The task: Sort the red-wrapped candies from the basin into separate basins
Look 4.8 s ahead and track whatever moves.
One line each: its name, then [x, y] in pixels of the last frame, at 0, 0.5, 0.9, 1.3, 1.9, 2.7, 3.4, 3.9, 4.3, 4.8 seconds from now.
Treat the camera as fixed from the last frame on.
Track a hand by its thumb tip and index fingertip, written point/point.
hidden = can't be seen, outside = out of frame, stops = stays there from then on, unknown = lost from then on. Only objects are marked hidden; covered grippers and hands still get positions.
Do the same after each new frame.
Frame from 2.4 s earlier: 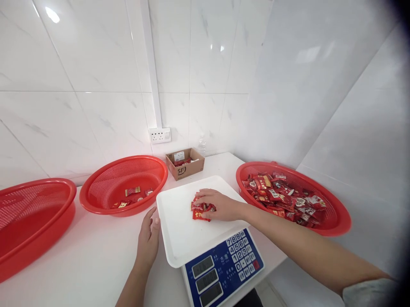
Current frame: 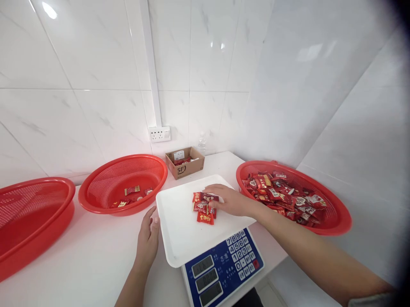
small red candy with white label: [212, 210] [216, 207] [219, 205] [222, 208] hidden hidden hidden [218, 206] stops
right hand: [210, 203]/[202, 193] [205, 218]/[192, 203] [219, 214]/[208, 199] [226, 212]/[222, 210] [212, 206]/[212, 204] [214, 218]/[209, 211] [215, 204]/[210, 198] [220, 210]/[214, 205] [215, 209]/[210, 206] [216, 222]/[211, 218]

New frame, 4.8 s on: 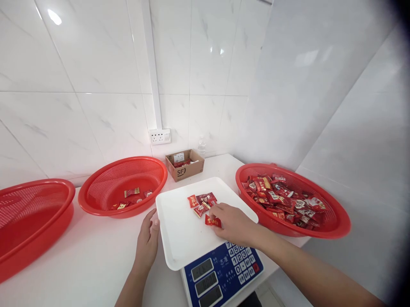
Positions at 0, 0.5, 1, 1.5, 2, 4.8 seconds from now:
round red plastic basin: [124, 186] [124, 186] [124, 186] [124, 186] [124, 186] [51, 209]
red candy with yellow lettering: [213, 221] [212, 209] [209, 213] [208, 215] [208, 206] [208, 206]
small red candy with white label: [216, 208] [216, 208] [217, 207] [212, 207] [212, 198] [212, 198]
left hand: [156, 219]/[155, 209] [156, 219]/[156, 209] [156, 218]/[156, 208] [154, 218]/[155, 208] [148, 211]/[145, 203] [48, 237]/[43, 227]
right hand: [216, 225]/[211, 220] [211, 211]/[208, 210] [215, 214]/[213, 208] [214, 208]/[212, 206] [260, 215]/[255, 209] unknown

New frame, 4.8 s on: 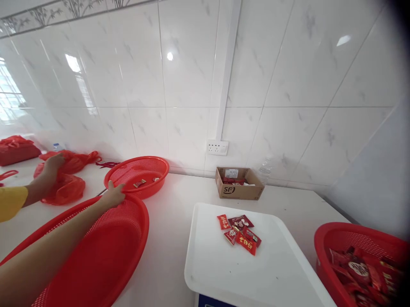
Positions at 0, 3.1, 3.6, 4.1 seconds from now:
round red plastic basin: [136, 177] [178, 174] [177, 184] [174, 183]
left hand: [130, 195]/[130, 188] [156, 182]/[155, 180] [160, 193]/[158, 192] [174, 214]/[177, 217]

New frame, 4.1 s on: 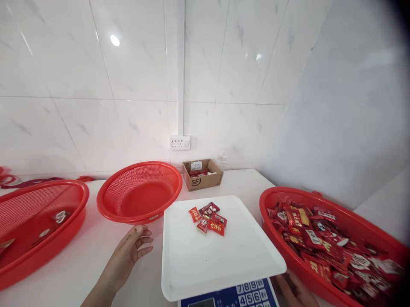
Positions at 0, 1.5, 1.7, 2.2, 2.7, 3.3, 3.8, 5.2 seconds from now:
small orange-red candy: [195, 214] [195, 214] [195, 214] [195, 214] [197, 213] [195, 224] [208, 245] [193, 231]
left hand: [141, 226]/[145, 228] [122, 230]/[127, 225] [128, 232]/[136, 223] [143, 238]/[144, 242] [197, 235]/[204, 224] [200, 227]/[202, 219] [214, 249]/[218, 246] [194, 228]/[194, 227]
right hand: [274, 272]/[271, 267] [280, 272]/[276, 267] [279, 269]/[275, 268] [278, 269]/[275, 272] [275, 263]/[270, 262] [222, 237]/[216, 224] [211, 249]/[217, 254] [223, 224]/[219, 219]

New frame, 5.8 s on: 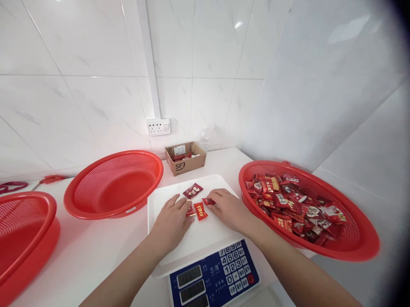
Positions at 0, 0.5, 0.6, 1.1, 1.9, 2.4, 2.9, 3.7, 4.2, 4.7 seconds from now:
red candy with yellow lettering: [201, 211] [201, 210] [200, 211] [201, 213] [206, 209] [205, 245] [208, 247] [209, 247] [210, 243] [214, 247]
red and white candy: [191, 210] [189, 219] stops
small red candy with white label: [208, 201] [211, 206] [210, 207] [212, 208] [212, 210] stops
left hand: [192, 218]/[194, 206] [199, 222]/[196, 219] [198, 219]/[197, 215] [197, 212]/[198, 212] [202, 202]/[196, 212] [213, 237]/[198, 257] [205, 231]/[190, 255] [208, 233]/[198, 256] unknown
right hand: [209, 204]/[205, 201] [207, 209]/[206, 206] [207, 210]/[205, 207] [211, 214]/[209, 208] [205, 213]/[212, 225] [206, 257]/[212, 269] [210, 254]/[210, 270] [213, 250]/[212, 269] [215, 243]/[217, 259] [219, 251]/[218, 270]

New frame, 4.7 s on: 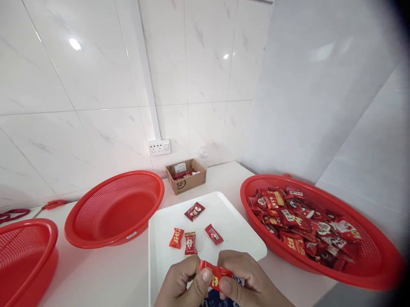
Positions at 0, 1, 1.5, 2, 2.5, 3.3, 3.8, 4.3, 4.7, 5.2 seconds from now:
red candy with yellow lettering: [215, 276] [214, 276] [212, 276] [212, 277] [203, 254] [199, 237] [198, 243] hidden hidden hidden
small orange-red candy: [177, 238] [177, 238] [177, 238] [177, 238] hidden hidden [178, 242] [182, 248] [173, 252] [173, 252]
dark red candy: [195, 211] [195, 211] [195, 211] [195, 211] [195, 211] [193, 213] hidden hidden hidden [179, 220]
small red candy with white label: [214, 235] [214, 235] [214, 235] [214, 235] [214, 235] [205, 225] hidden hidden hidden hidden
right hand: [220, 280]/[223, 305] [215, 281]/[216, 294] [210, 279]/[224, 290] [211, 279]/[220, 296] [210, 247]/[213, 248] [199, 221]/[191, 211] [191, 271]/[178, 224] [178, 264]/[167, 236] [180, 247]/[175, 245] [175, 208]/[176, 210]

